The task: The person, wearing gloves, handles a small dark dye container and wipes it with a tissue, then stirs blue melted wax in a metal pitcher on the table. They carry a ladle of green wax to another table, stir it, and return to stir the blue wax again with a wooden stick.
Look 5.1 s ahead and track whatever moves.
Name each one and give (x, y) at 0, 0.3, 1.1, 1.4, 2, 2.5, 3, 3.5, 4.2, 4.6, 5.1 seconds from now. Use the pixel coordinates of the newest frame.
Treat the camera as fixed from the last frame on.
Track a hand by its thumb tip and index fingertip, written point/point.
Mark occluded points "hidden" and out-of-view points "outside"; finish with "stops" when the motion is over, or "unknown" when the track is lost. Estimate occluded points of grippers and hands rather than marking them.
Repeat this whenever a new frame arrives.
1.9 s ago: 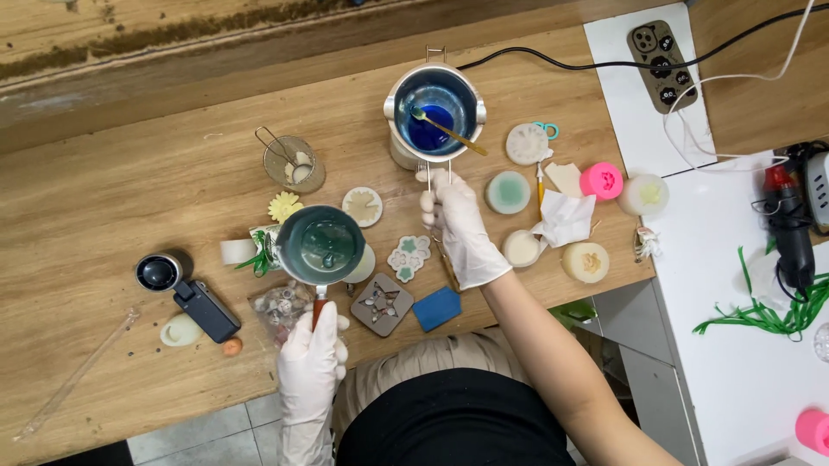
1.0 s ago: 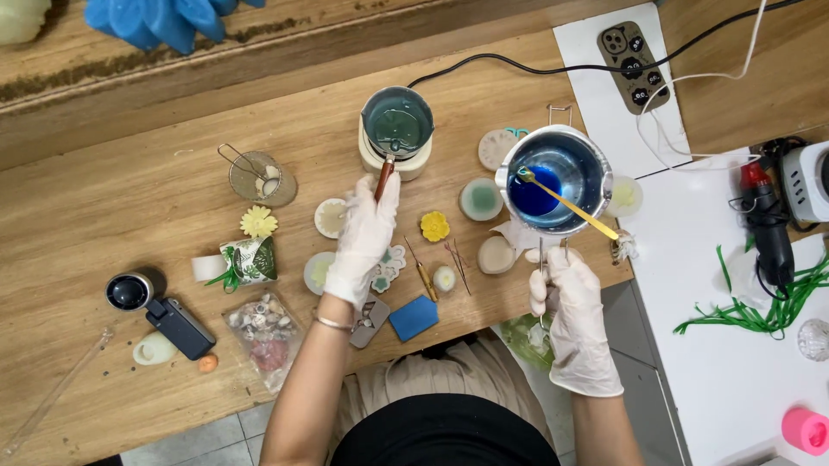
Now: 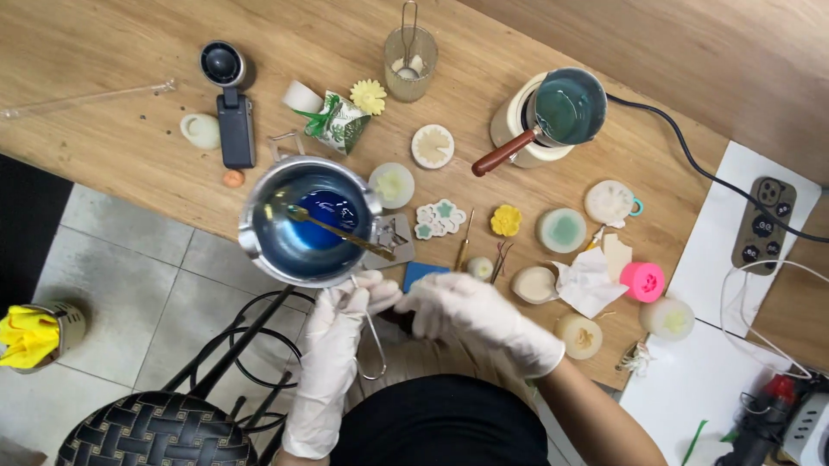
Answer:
steel melting pitcher with blue wax: (311, 221) (315, 229) (355, 208) (350, 213) (354, 225) (384, 254) (436, 294) (460, 299) (435, 274) (408, 257) (274, 201)
long gold stirring spoon: (341, 233) (344, 244) (388, 246) (375, 260) (390, 247) (394, 275) (433, 312) (512, 336) (478, 312) (469, 302) (444, 260)
left hand: (363, 291)/(377, 278) (354, 298)/(370, 295) (349, 288)/(353, 293) (333, 286)/(338, 290) (322, 290)/(325, 298) (355, 321)/(351, 329) (398, 353)/(396, 364) (418, 362)/(413, 366) (397, 343)/(391, 350) (376, 326)/(374, 333) (285, 275)/(285, 281)
right hand: (420, 286)/(408, 303) (452, 268)/(456, 227) (417, 251)/(411, 249) (406, 266)/(400, 262) (418, 263)/(412, 257) (430, 281)/(423, 274) (467, 322)/(460, 316) (545, 364)/(537, 354) (518, 327)/(505, 323) (526, 323)/(510, 318) (491, 275)/(475, 272)

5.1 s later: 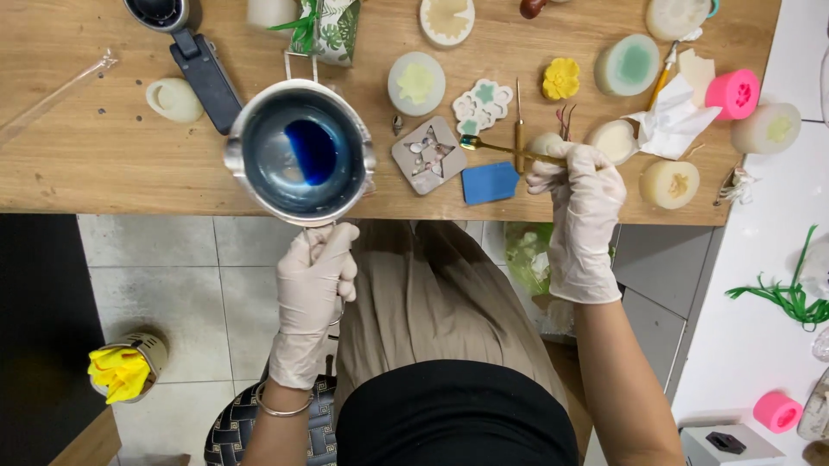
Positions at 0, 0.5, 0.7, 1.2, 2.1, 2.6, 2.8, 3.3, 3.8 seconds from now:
steel melting pitcher with blue wax: (301, 153) (252, 168) (254, 165) (260, 164) (285, 162) (350, 163) (361, 165) (335, 163) (282, 164)
long gold stirring spoon: (516, 151) (476, 140) (474, 140) (468, 141) (456, 157) (415, 166) (423, 168) (453, 158) (456, 153)
left hand: (350, 231)/(350, 238) (314, 239)/(317, 244) (315, 238)/(320, 241) (319, 237)/(324, 241) (336, 237)/(340, 243) (380, 244)/(380, 249) (387, 247)/(387, 250) (369, 239)/(371, 248) (334, 235)/(335, 241)
right hand: (582, 147)/(557, 151) (516, 127)/(504, 135) (505, 129)/(495, 136) (493, 141)/(488, 144) (482, 194)/(468, 177) (452, 167)/(442, 166) (455, 165)/(444, 165) (515, 148)/(496, 153) (496, 146)/(485, 150)

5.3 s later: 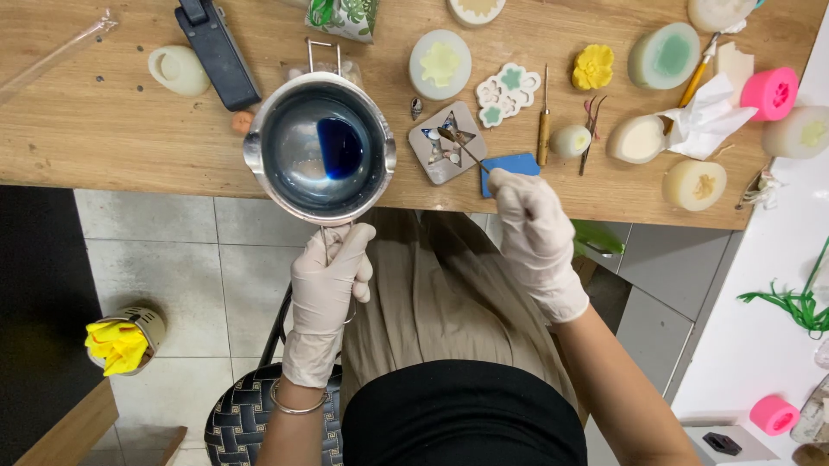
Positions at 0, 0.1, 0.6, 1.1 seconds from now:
steel melting pitcher with blue wax: (320, 149) (335, 150) (381, 156) (342, 145)
long gold stirring spoon: (470, 154) (471, 157) (447, 163) (494, 153)
left hand: (366, 232)/(365, 237) (372, 233)/(373, 239) (403, 241)/(403, 246) (379, 228)/(378, 234)
right hand: (503, 190)/(499, 190) (524, 185)/(508, 181) (487, 169)/(475, 166) (556, 151)/(535, 153)

